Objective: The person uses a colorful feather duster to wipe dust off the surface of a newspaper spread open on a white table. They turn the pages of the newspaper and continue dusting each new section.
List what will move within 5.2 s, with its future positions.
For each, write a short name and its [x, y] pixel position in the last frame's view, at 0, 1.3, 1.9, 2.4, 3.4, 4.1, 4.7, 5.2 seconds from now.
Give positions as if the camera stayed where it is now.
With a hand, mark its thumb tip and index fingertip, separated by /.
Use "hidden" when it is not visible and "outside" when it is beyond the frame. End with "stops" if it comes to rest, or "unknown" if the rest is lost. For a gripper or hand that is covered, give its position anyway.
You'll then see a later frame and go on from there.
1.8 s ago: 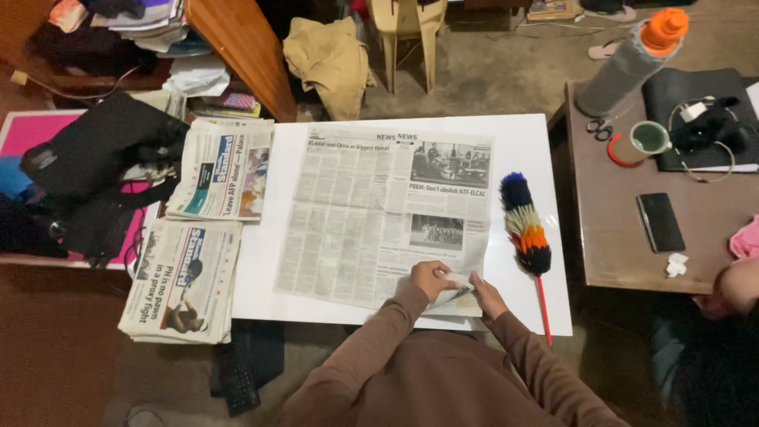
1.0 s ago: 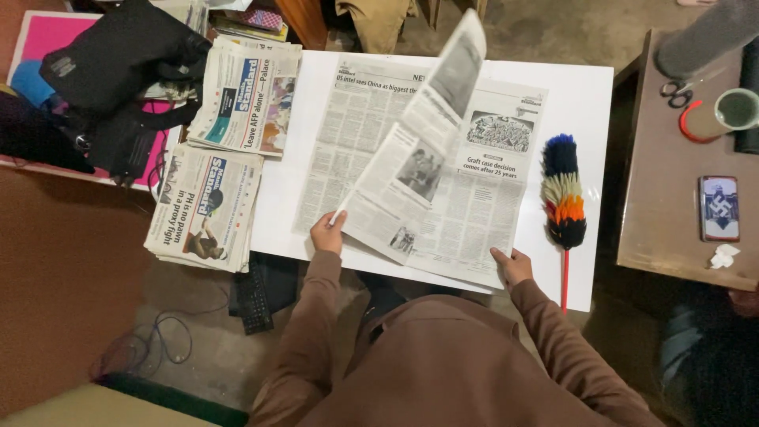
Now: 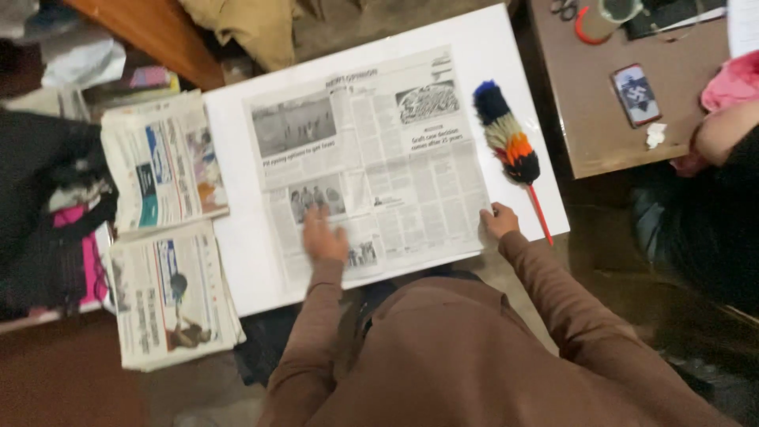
colorful feather duster with red handle: [512, 145] [523, 150] [482, 116] [357, 141] [337, 191] [328, 69] [354, 79] [398, 103]
left hand: [340, 227]/[324, 205] [431, 210]/[424, 183] [396, 246]/[389, 236] [392, 280]/[380, 261] [375, 288]/[375, 271] [376, 286]/[374, 270] [375, 275]/[373, 265] [379, 268]/[366, 246]
right hand: [483, 211]/[487, 212] [528, 206]/[542, 191] [510, 169]/[506, 164] [402, 161]/[401, 156] [356, 166]/[356, 163] [353, 97]/[362, 96] [395, 108]/[398, 115] [439, 145]/[438, 154]

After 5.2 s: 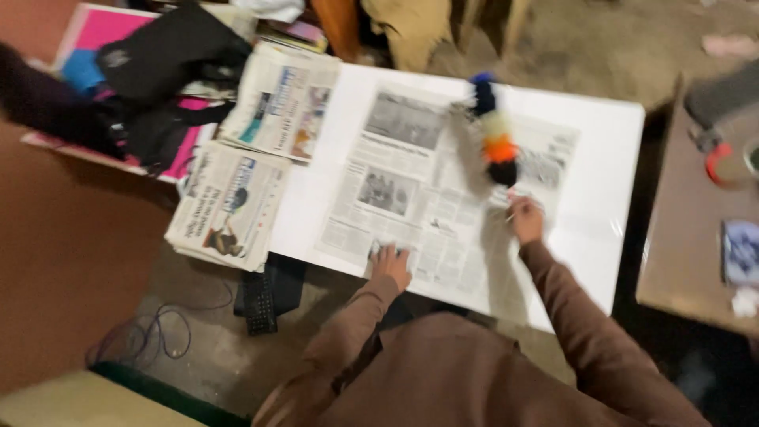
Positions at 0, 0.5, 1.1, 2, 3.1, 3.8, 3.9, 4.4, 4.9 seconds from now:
colorful feather duster with red handle: [498, 145] [437, 296] [510, 319] [485, 218] [510, 138] [611, 158] [586, 177] [578, 195] [578, 195]
left hand: [408, 279]/[406, 253] [413, 257]/[422, 227] [409, 267]/[434, 255] [426, 273]/[436, 241] [433, 271]/[444, 233] [427, 269]/[437, 231] [427, 267]/[436, 231] [420, 258]/[426, 223] [417, 257]/[425, 227]
right hand: [519, 199]/[513, 207] [464, 348]/[468, 342] [482, 363]/[484, 362] [511, 267]/[511, 259] [534, 176]/[535, 171] [606, 209]/[604, 210] [597, 224]/[596, 227] [502, 289]/[531, 285] [513, 283]/[524, 287]

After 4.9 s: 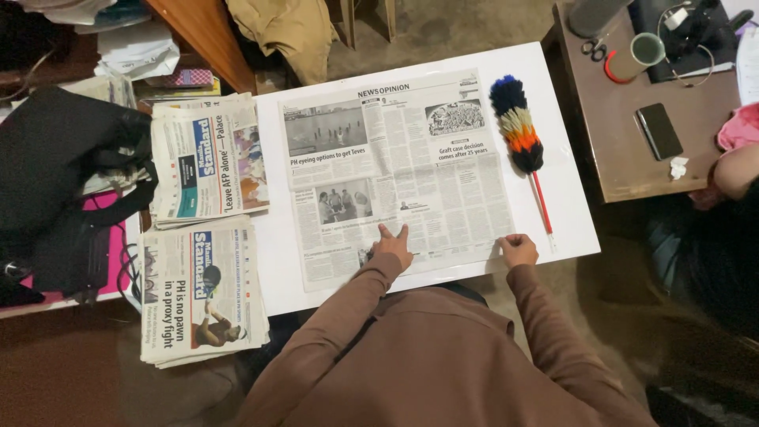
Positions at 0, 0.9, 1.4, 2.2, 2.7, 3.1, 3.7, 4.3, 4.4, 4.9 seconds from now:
colorful feather duster with red handle: [521, 136] [521, 136] [521, 136] [521, 136] [521, 136] [521, 136] [489, 143] [376, 230] [372, 265] [358, 190]
left hand: [408, 255]/[403, 223] [407, 262]/[403, 230] [407, 265]/[402, 236] [393, 232]/[382, 226] [312, 276]/[315, 283] [310, 280]/[298, 283] [411, 274]/[405, 238] [414, 279]/[405, 250] [414, 280]/[406, 260] [411, 276]/[402, 249]
right hand: [499, 240]/[509, 240] [488, 252]/[510, 230] [500, 247]/[510, 243] [471, 244]/[469, 212] [470, 250]/[464, 213] [491, 215]/[494, 198] [515, 195]/[514, 192] [435, 225]/[425, 221] [427, 239]/[419, 236] [415, 184]/[410, 182]

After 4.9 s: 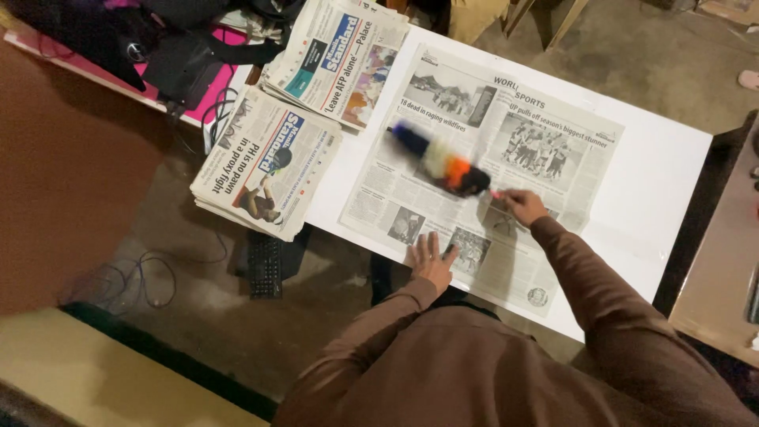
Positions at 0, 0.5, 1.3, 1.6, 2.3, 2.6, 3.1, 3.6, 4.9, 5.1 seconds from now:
colorful feather duster with red handle: [452, 168] [462, 165] [483, 88] [501, 76] [468, 144] [487, 92] [453, 102] [498, 156] [556, 265] [500, 228]
left hand: [449, 271]/[457, 245] [443, 272]/[448, 237] [432, 260]/[453, 230] [440, 269]/[457, 241] [437, 265]/[455, 230] [444, 272]/[456, 231] [447, 269]/[459, 230] [432, 259]/[455, 247] [423, 259]/[451, 251] [424, 257]/[456, 252]
right hand: [507, 196]/[502, 191] [523, 183]/[516, 180] [522, 132]/[523, 131] [521, 118]/[521, 117] [530, 156]/[528, 153] [528, 132]/[526, 132] [497, 118]/[497, 120] [503, 226]/[503, 225] [521, 308]/[517, 309] [502, 283]/[503, 285]

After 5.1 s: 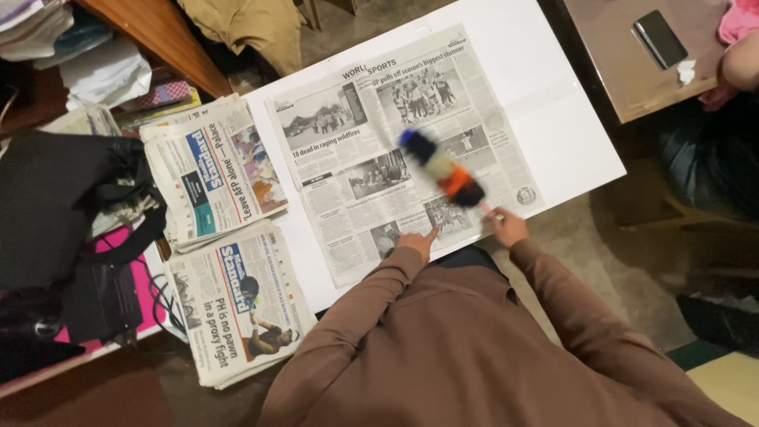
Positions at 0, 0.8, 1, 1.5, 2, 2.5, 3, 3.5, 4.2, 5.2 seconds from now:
colorful feather duster with red handle: [452, 177] [446, 147] [480, 65] [437, 56] [473, 91] [461, 195] [501, 236] [527, 171] [529, 74] [540, 69]
left hand: [421, 253]/[438, 225] [436, 240]/[431, 207] [445, 244]/[432, 205] [457, 237]/[436, 199] [451, 240]/[434, 202] [439, 244]/[431, 210] [426, 242]/[429, 229] [421, 250]/[429, 224] [437, 237]/[434, 220] [507, 199]/[508, 185]
right hand: [493, 214]/[494, 214] [497, 159]/[495, 157] [505, 109]/[505, 113] [480, 86]/[479, 89] [532, 94]/[531, 96] [517, 217]/[515, 213] [536, 279]/[536, 275] [538, 220]/[538, 218] [560, 123]/[563, 118] [520, 165]/[521, 170]

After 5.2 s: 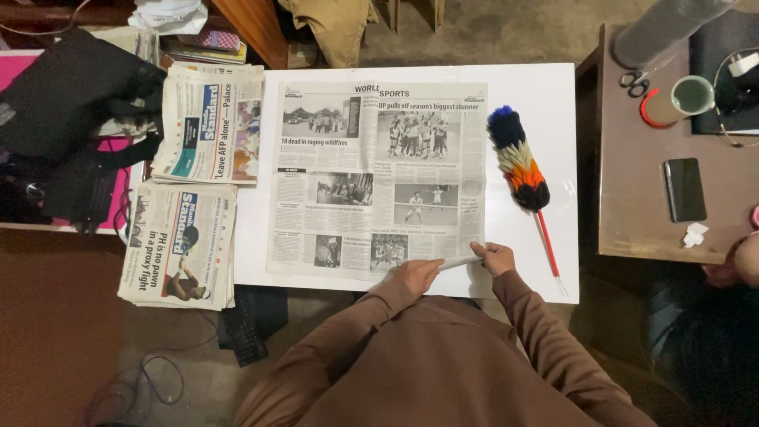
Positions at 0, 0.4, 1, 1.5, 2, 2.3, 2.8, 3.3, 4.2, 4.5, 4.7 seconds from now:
open broadsheet newspaper: [377, 178] [379, 180] [377, 183] [391, 181] [390, 180] [390, 180] [390, 180] [390, 180] [393, 184] [404, 170] [402, 171]
left hand: [437, 272]/[444, 259] [458, 278]/[454, 250] [413, 231]/[414, 223] [288, 252]/[281, 242] [283, 269]/[265, 262] [372, 243]/[373, 215] [399, 216]/[390, 185] [407, 188]/[386, 159] [407, 172]/[401, 146] [389, 285]/[391, 255] [388, 288]/[389, 256]
right hand: [471, 244]/[474, 249] [463, 238]/[473, 248] [475, 237]/[476, 244] [486, 238]/[485, 242] [491, 240]/[499, 240] [431, 272]/[429, 231] [431, 273]/[428, 232] [429, 278]/[427, 237] [427, 275]/[426, 237] [434, 265]/[434, 226] [437, 253]/[442, 222]

